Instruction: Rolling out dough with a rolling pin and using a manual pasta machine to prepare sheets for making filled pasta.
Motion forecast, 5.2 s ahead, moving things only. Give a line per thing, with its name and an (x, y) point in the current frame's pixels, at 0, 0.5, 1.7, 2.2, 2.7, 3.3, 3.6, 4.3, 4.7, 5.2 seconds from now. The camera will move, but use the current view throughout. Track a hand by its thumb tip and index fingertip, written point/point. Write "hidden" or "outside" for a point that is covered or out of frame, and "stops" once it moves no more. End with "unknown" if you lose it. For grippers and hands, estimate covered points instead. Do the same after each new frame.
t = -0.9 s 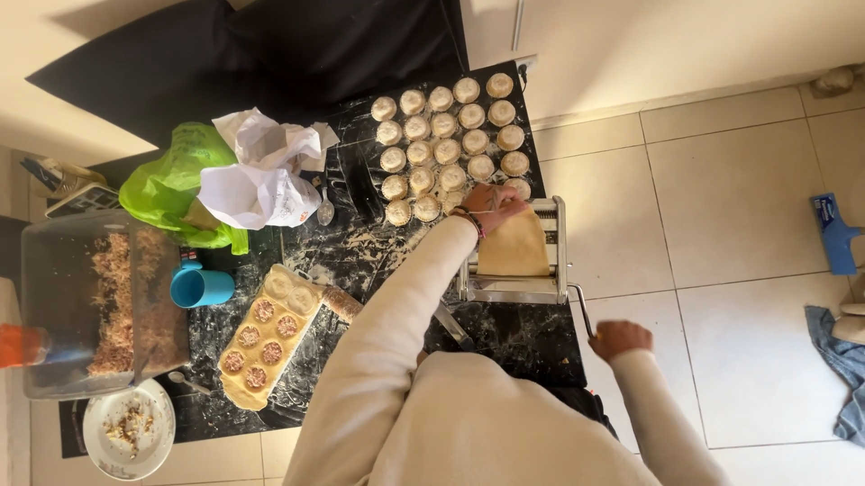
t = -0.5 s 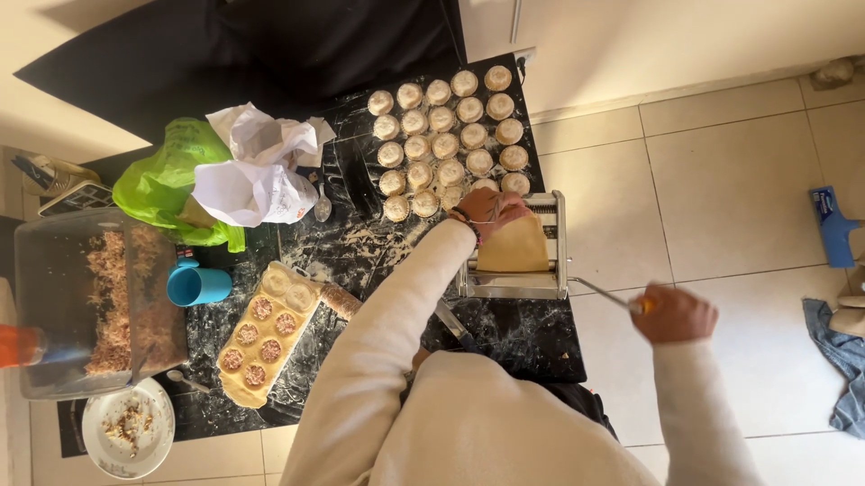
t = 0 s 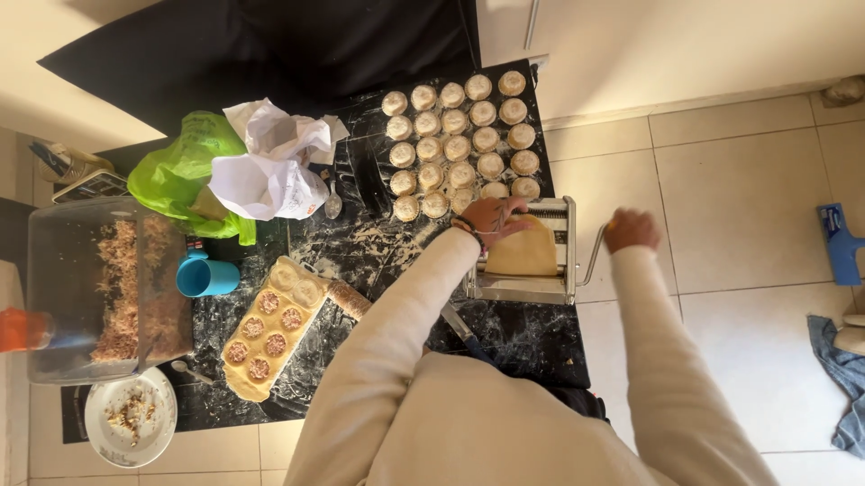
pale yellow dough sheet: (522, 248) (532, 250) (528, 250) (549, 245) (545, 247) (549, 243) (546, 235) (539, 239) (542, 240) hidden
pasta machine crank with orange grip: (596, 251) (592, 309) (604, 245) (614, 293) (638, 304) (635, 224) (614, 222) (618, 305) (652, 267) (617, 222)
left hand: (533, 226)/(523, 204) (519, 263)/(544, 248) (474, 281)/(480, 272) (524, 298)/(531, 292) (536, 290)/(547, 281) (537, 278)/(542, 262) (537, 272)/(544, 261) (527, 265)/(534, 261) (518, 261)/(531, 261) (511, 264)/(527, 262)
right hand: (613, 220)/(622, 231) (598, 327)/(605, 326) (622, 211)/(628, 213) (611, 311)/(620, 307) (652, 327)/(671, 319) (657, 198)/(674, 203) (623, 218)/(646, 189) (630, 351)/(643, 334) (687, 295)/(682, 275) (636, 202)/(631, 191)

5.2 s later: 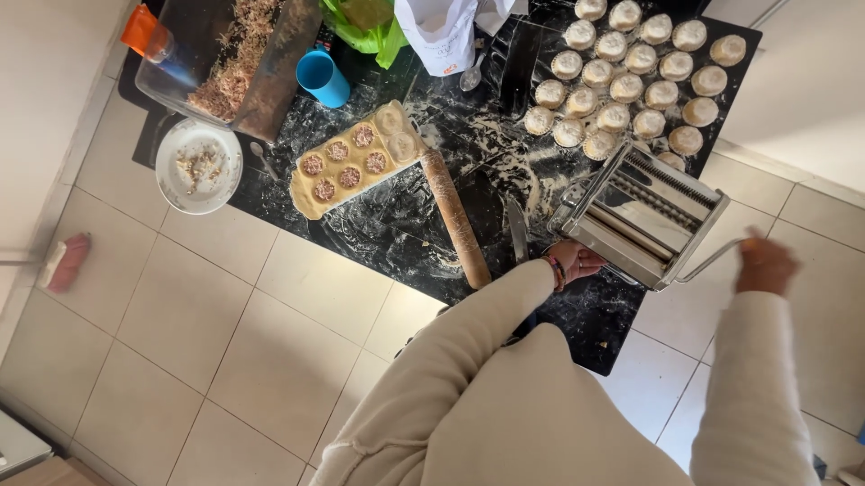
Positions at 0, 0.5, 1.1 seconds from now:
pasta machine crank with orange grip: (714, 257) (676, 299) (673, 299)
left hand: (586, 238)/(601, 245) (570, 241)/(587, 247) (571, 238)/(578, 248)
right hand: (746, 249)/(748, 236) (683, 302)/(686, 302) (568, 293)/(567, 291)

